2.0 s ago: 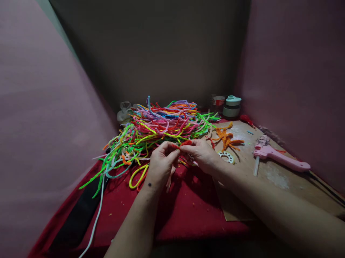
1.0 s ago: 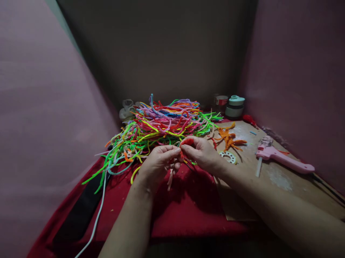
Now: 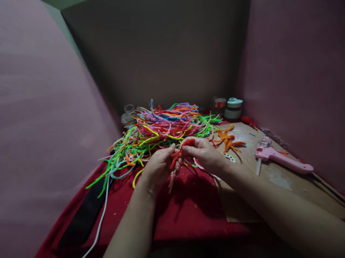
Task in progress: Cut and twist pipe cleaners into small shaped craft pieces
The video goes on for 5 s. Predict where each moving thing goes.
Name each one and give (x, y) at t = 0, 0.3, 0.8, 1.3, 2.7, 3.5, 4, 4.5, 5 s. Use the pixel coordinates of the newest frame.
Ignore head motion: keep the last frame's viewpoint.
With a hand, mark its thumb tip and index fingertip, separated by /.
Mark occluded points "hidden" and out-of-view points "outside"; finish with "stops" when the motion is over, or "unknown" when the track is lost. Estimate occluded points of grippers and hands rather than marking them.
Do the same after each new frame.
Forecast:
red pipe cleaner piece with a looped head: (184, 144) (185, 144) (187, 142) (185, 145) (219, 128) (224, 135) stops
left hand: (176, 146)/(182, 157) (180, 154)/(186, 161) (180, 153)/(182, 154) (187, 155)/(188, 167) (220, 136)/(217, 140) (169, 133)/(173, 130) (168, 134)/(169, 130) (169, 137)/(167, 129) (169, 138)/(168, 127)
right hand: (182, 148)/(182, 150) (182, 150)/(181, 153) (184, 146)/(187, 150) (180, 148)/(183, 153) (175, 196)/(176, 196) (174, 194)/(178, 197) (166, 163)/(170, 168) (174, 109)/(171, 109) (178, 125)/(172, 127)

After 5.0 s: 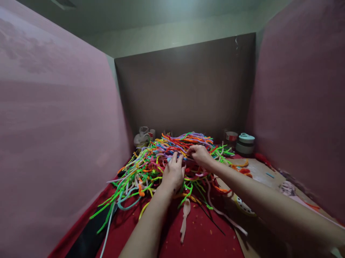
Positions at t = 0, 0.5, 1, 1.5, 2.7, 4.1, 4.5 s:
long red pipe cleaner: hidden (185, 148) (221, 98) (226, 138) (205, 169) (202, 180) (198, 182)
left hand: (184, 166)/(184, 155) (182, 166)/(184, 151) (181, 166)/(183, 155) (188, 165)/(187, 148) (185, 159)/(191, 163) (202, 178)/(202, 181) (195, 166)/(196, 177)
right hand: (194, 154)/(187, 155) (187, 151)/(186, 151) (208, 109)/(210, 110) (224, 138)/(227, 140) (212, 170)/(211, 171) (206, 190)/(204, 190) (201, 189)/(201, 188)

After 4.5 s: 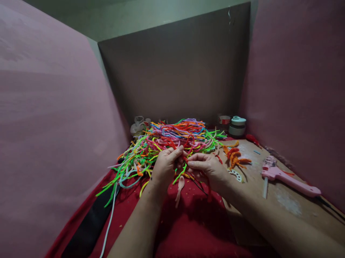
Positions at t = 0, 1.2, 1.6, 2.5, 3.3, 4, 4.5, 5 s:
long red pipe cleaner: (187, 159) (189, 161) (189, 158) (190, 159) (189, 159) (189, 159) (182, 169) (180, 171)
scissors with red and yellow handles: (145, 186) hidden (172, 177) (176, 175) (180, 177) (183, 179) (160, 167) (162, 162)
right hand: (188, 164)/(190, 164) (190, 164)/(190, 162) (191, 161)/(191, 159) (191, 162)/(191, 161) (189, 164)/(191, 162) (189, 165)/(190, 164) (185, 172)/(184, 170) (184, 173)/(185, 175)

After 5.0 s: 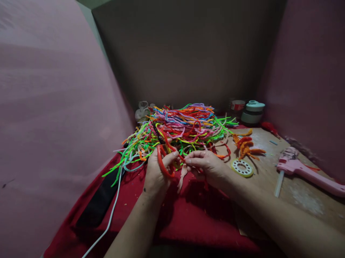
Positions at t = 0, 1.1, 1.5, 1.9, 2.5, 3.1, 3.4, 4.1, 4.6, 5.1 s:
long red pipe cleaner: (182, 158) (185, 131) (187, 129) (186, 130) (187, 136) (186, 139) (186, 138) (188, 135) (179, 138) (168, 139)
scissors with red and yellow handles: (163, 148) (181, 157) (185, 158) (185, 159) (184, 158) (185, 160) (185, 161) (178, 158) (175, 163) (173, 172)
left hand: (178, 151)/(172, 142) (179, 164)/(179, 149) (181, 166)/(182, 152) (182, 166)/(182, 152) (182, 166)/(180, 152) (185, 168)/(185, 153) (184, 168)/(186, 155) (177, 166)/(177, 151) (176, 159)/(175, 154) (159, 125)/(159, 125)
right hand: (186, 161)/(187, 163) (199, 147)/(195, 147) (203, 145)/(199, 145) (201, 144)/(198, 144) (200, 143)/(198, 144) (200, 142)/(201, 143) (200, 142)/(202, 143) (202, 138)/(204, 140) (198, 143)/(201, 144) (187, 156)/(184, 163)

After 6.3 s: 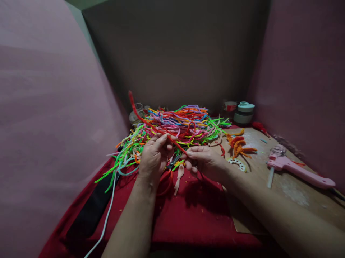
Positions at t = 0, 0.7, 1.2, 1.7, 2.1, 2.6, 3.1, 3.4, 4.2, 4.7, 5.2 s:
long red pipe cleaner: (155, 129) (151, 129) (136, 123) (137, 123) (139, 123) (167, 130) (169, 124) (169, 121) stops
scissors with red and yellow handles: (169, 173) (169, 173) (169, 173) (169, 173) (169, 173) (169, 173) (168, 173) (159, 173) (174, 169) stops
left hand: (168, 136)/(167, 136) (168, 136)/(167, 136) (163, 138)/(164, 137) (166, 140)/(166, 140) (165, 139)/(165, 138) (168, 138)/(170, 140) (159, 180)/(164, 175) (153, 181)/(155, 172) (165, 181)/(169, 165) (162, 180)/(168, 164) (162, 179)/(167, 163)
right hand: (188, 155)/(185, 159) (187, 158)/(186, 159) (191, 159)/(185, 164) (190, 153)/(184, 163) (186, 164)/(185, 165) (187, 159)/(186, 159) (191, 152)/(189, 150) (192, 150)/(190, 148) (190, 152)/(188, 150) (190, 152)/(188, 151) (189, 154)/(189, 153)

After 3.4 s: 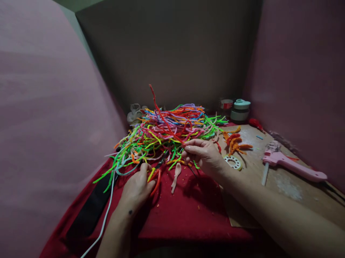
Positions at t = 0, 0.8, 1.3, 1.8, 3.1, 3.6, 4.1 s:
long red pipe cleaner: (163, 120) (163, 123) (162, 121) (163, 121) (163, 121) (161, 122) (158, 126)
scissors with red and yellow handles: (156, 173) (169, 168) (169, 167) (169, 167) (173, 171) (169, 169) (170, 171)
left hand: (151, 180)/(153, 171) (162, 179)/(166, 164) (159, 179)/(165, 163) (159, 178)/(164, 162) (170, 183)/(175, 164) (160, 179)/(165, 162) (167, 181)/(170, 164)
right hand: (186, 148)/(185, 147) (185, 150)/(183, 149) (185, 151)/(183, 149) (183, 152)/(184, 152) (185, 152)/(184, 151) (183, 156)/(185, 157) (183, 156)/(184, 156)

